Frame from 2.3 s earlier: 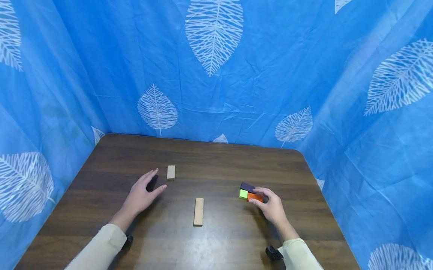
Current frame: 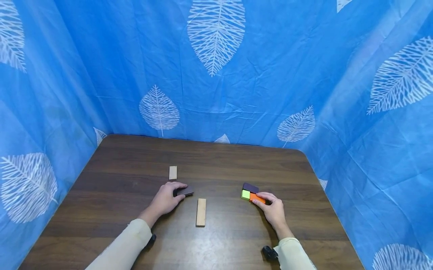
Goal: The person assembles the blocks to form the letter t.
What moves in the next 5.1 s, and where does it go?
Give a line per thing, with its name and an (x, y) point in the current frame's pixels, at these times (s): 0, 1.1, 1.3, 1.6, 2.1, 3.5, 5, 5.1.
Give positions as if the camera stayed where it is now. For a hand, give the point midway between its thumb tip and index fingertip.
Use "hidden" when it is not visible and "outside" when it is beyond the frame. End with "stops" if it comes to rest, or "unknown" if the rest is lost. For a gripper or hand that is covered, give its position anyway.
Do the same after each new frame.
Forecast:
dark brown rectangular block: (185, 192) (195, 195) stops
dark purple rectangular block: (250, 187) (250, 187) (250, 187) (250, 187) (250, 187) (250, 187) (225, 190) (219, 193)
left hand: (186, 192) (203, 196) stops
right hand: (256, 198) (256, 199) (257, 199) (257, 198) (256, 188) (253, 188) (226, 190) (221, 193)

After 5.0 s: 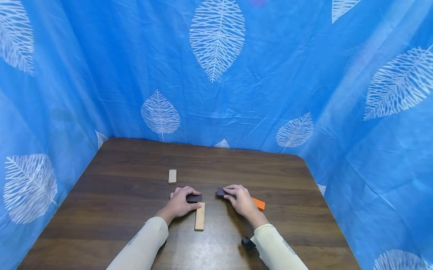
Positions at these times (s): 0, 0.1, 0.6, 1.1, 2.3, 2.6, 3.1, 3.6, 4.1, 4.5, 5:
dark purple rectangular block: (224, 194) (218, 196) (208, 199) stops
short light wooden block: (173, 176) (173, 176) (173, 176) (173, 176) (172, 176) (174, 176) (202, 187) stops
left hand: (202, 201) (202, 201) (202, 201) (202, 201) (173, 176) (175, 177) (203, 187) (204, 186) (205, 201) stops
right hand: (226, 193) (220, 196) (209, 201) (205, 205) (205, 205) (205, 205) (205, 205) (205, 205) (205, 205) (222, 193) (245, 200)

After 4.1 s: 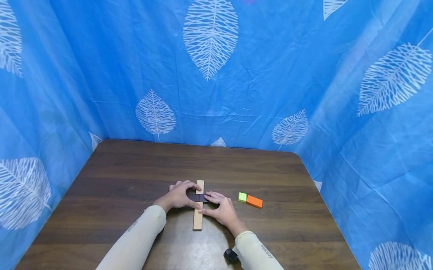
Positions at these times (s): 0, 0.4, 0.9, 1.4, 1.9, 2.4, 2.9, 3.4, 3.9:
lime green square block: (242, 197) (242, 197) (243, 196) (240, 197) (220, 215) (199, 236) stops
right hand: (202, 204) (219, 192) (242, 198) (239, 199) (218, 219) (197, 242) (193, 244) (221, 217) (252, 202)

